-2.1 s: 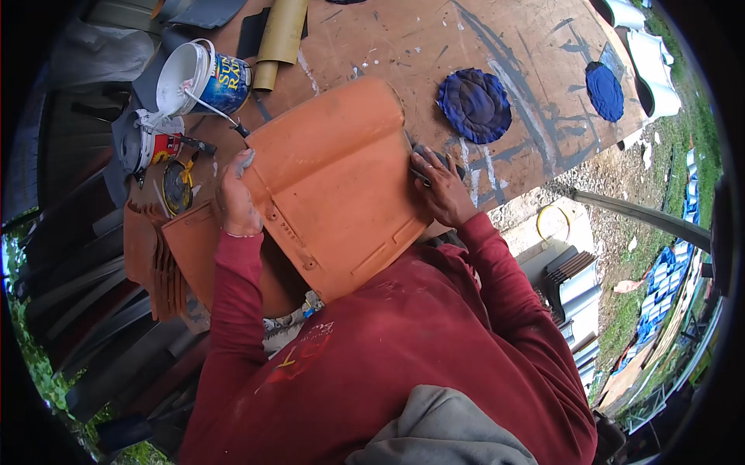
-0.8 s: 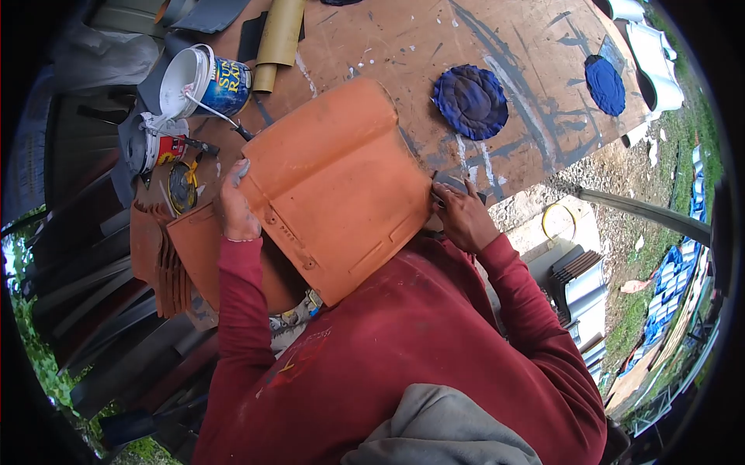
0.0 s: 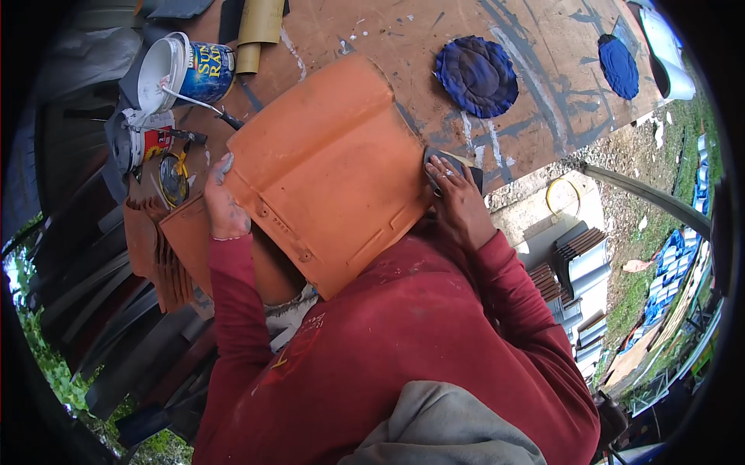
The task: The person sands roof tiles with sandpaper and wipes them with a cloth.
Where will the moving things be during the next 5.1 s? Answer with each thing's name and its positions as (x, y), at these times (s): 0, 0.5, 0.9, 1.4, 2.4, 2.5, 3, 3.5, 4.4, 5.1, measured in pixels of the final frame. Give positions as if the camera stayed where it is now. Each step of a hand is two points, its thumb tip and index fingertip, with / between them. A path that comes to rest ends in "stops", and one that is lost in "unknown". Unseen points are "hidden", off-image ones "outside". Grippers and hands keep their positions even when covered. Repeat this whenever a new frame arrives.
terracotta roof tile: (328, 174) (328, 161) (332, 160) (334, 161) (416, 141) (431, 148) (452, 154) (434, 148) (411, 133) (376, 130)
folded dark sandpaper: (452, 171) (423, 85) (420, 66) (450, 110) (554, 32) stops
blue, black and orange cloth: (476, 77) (476, 77) (476, 77) (476, 77) (491, 41) (454, 37) (434, 71) (418, 68) (422, 161) (437, 88)
left hand: (219, 161)/(229, 151) (221, 152)/(226, 138) (226, 151)/(228, 135) (228, 144)/(233, 129) outside/(400, 9) outside/(429, 4) outside/(482, 5) outside/(460, 1) outside (294, 29)/(320, 43)
right hand: (430, 190)/(430, 164) (405, 104)/(416, 73) (425, 45)/(410, 63) (481, 92)/(463, 107) (508, 58)/(510, 47) (484, 57)/(492, 39) (471, 122)/(480, 68) (438, 124)/(445, 63) (445, 186)/(434, 174) (445, 113)/(447, 91)

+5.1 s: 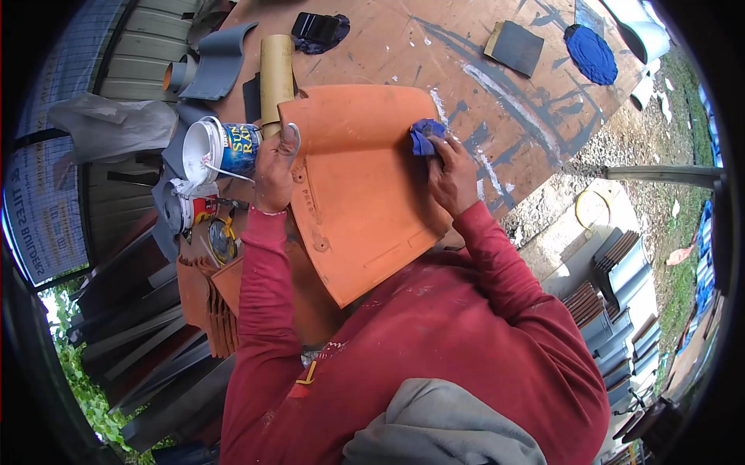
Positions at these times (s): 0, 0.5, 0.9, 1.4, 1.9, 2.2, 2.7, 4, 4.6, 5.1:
terracotta roof tile: (363, 186) (361, 215) (359, 237) (367, 248) (388, 256) (394, 252) (390, 248) (429, 187) (421, 185) (397, 184)
blue, black and orange cloth: (427, 137) (463, 125) (434, 98) (406, 86) (427, 88) (425, 114) (437, 182) (453, 254) (408, 211) (411, 235)
left hand: (287, 125)/(312, 127) (294, 193)/(302, 180) (304, 225)/(309, 205) (319, 242)/(320, 218) (346, 264)/(341, 222) (346, 244)/(343, 201) (336, 203)/(344, 181) (432, 73)/(411, 87) (390, 45)/(384, 97) (340, 70)/(350, 104)
right hand: (432, 158)/(429, 139) (464, 129)/(462, 122) (436, 89)/(432, 92) (410, 94)/(403, 92) (431, 105)/(423, 95) (413, 155)/(408, 120) (439, 182)/(436, 181) (463, 285)/(456, 266) (417, 243)/(410, 220) (425, 256)/(410, 237)

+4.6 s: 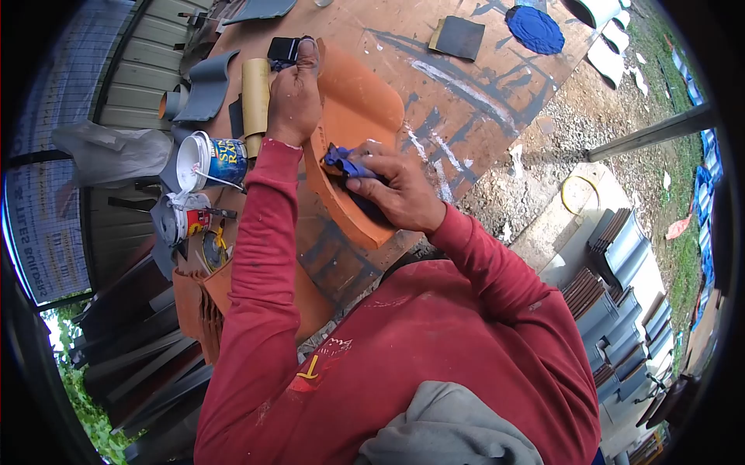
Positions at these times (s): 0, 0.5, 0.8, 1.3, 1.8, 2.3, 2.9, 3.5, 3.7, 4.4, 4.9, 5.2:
terracotta roof tile: (353, 145) (338, 149) (336, 158) (345, 179) (372, 211) (345, 235) (235, 299) (257, 293) stops
blue, black and orange cloth: (349, 172) (362, 202) (332, 125) (447, 150) stops
left hand: (303, 39)/(318, 83) (274, 62)/(296, 94) (287, 64)/(297, 106) (304, 123)/(292, 123) (314, 255)/(298, 232) (306, 286)/(296, 280) (229, 353)/(225, 333) (223, 327)/(223, 329) (226, 324)/(227, 326) (216, 315)/(214, 304) (224, 320)/(221, 308) (222, 320)/(220, 309)
right hand: (348, 186)/(342, 171) (367, 208)/(350, 192) (325, 135)/(320, 122) (362, 122)/(367, 53) (363, 194)/(337, 125) (328, 309)/(315, 244) (194, 371)/(213, 344) (255, 292)/(290, 294) (253, 289)/(287, 289) (256, 308)/(260, 269) (254, 315)/(253, 272) (256, 314)/(255, 273)

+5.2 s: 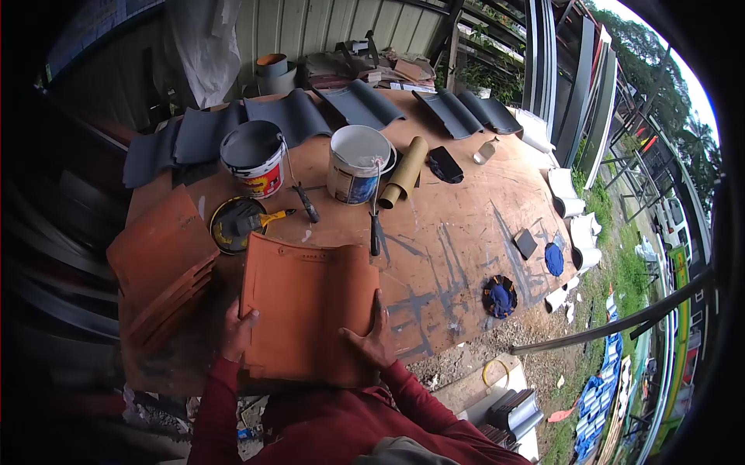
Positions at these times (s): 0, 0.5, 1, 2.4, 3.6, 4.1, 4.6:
terracotta roof tile: (309, 312) (321, 311) (344, 331) stops
terracotta roof tile with dark stains: (161, 250) (161, 250) (161, 250) (341, 320) (484, 277) (504, 279) (517, 285)
blue, black and orange cloth: (499, 296) (499, 296) (499, 296) (499, 296) (500, 283) (509, 283) (530, 286)
left hand: (256, 307)/(255, 291) (261, 323)/(251, 302) (91, 270)/(98, 265) (304, 252)/(307, 201) (503, 217)/(501, 220) (526, 227)/(525, 231) (545, 238)/(539, 240)
right hand: (341, 331)/(381, 292) (340, 321)/(375, 297) (195, 245)/(215, 238) (426, 372)/(420, 356) (504, 285)/(508, 279) (519, 298)/(521, 280) (541, 298)/(538, 283)

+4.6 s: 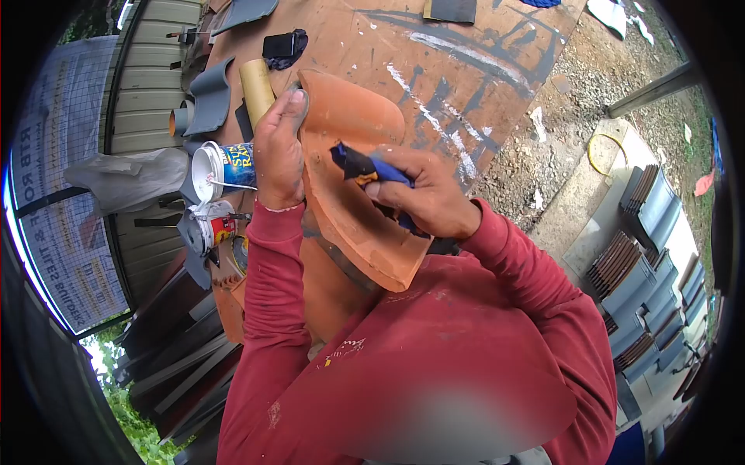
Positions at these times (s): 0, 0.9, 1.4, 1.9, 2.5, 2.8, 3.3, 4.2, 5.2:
terracotta roof tile with dark stains: (359, 180) (353, 185) (355, 184) (351, 184) (351, 192) (335, 198) (315, 209) (320, 211) (325, 203)
blue, black and orange cloth: (370, 174) (336, 146) (341, 223) (374, 247) (390, 152) (334, 178) (288, 193) (290, 141) (316, 111)
left hand: (294, 92)/(315, 85) (289, 94)/(314, 90) (279, 100)/(304, 102) (284, 99)/(307, 110) (284, 105)/(305, 115) (249, 148)/(265, 145) (226, 183)/(260, 181) (250, 184)/(269, 194) (270, 208)/(278, 194)
right hand: (373, 210)/(349, 185) (354, 172)/(332, 147) (375, 240)/(346, 233) (412, 277)/(381, 264) (393, 160)/(387, 145) (340, 194)/(324, 182) (301, 202)/(273, 191) (288, 169)/(279, 142) (314, 133)/(300, 116)

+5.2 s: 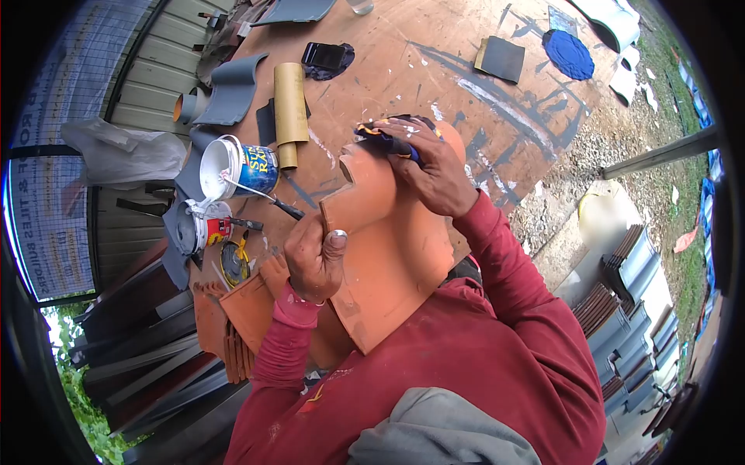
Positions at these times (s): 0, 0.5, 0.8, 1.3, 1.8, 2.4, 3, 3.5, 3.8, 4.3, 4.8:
terracotta roof tile with dark stains: (390, 232) (427, 241) (426, 242) (420, 245) (396, 239) (405, 230) (423, 223) (427, 221) (451, 219) (437, 216) (438, 211)
blue, black and orange cloth: (391, 137) (436, 144) (462, 139) (473, 142) (451, 160) (422, 226) (402, 233) (414, 206) (442, 195) (418, 238) (433, 274)
left hand: (340, 227)/(340, 212) (410, 254)/(392, 226) (415, 248)/(393, 222) (364, 249)/(364, 223) (328, 194)/(334, 189) (362, 151)/(361, 153) (392, 127)/(386, 122) (413, 123)/(403, 131) (449, 116)/(454, 123) (427, 120)/(430, 115) (425, 116)/(435, 125)
right hand: (394, 160)/(380, 138) (430, 172)/(422, 139) (463, 158)/(450, 129) (465, 148)/(463, 139) (443, 169)/(436, 168) (423, 242)/(414, 231) (407, 255)/(402, 235) (412, 217)/(412, 199) (434, 222)/(430, 205) (433, 265)/(408, 250) (441, 286)/(423, 273)

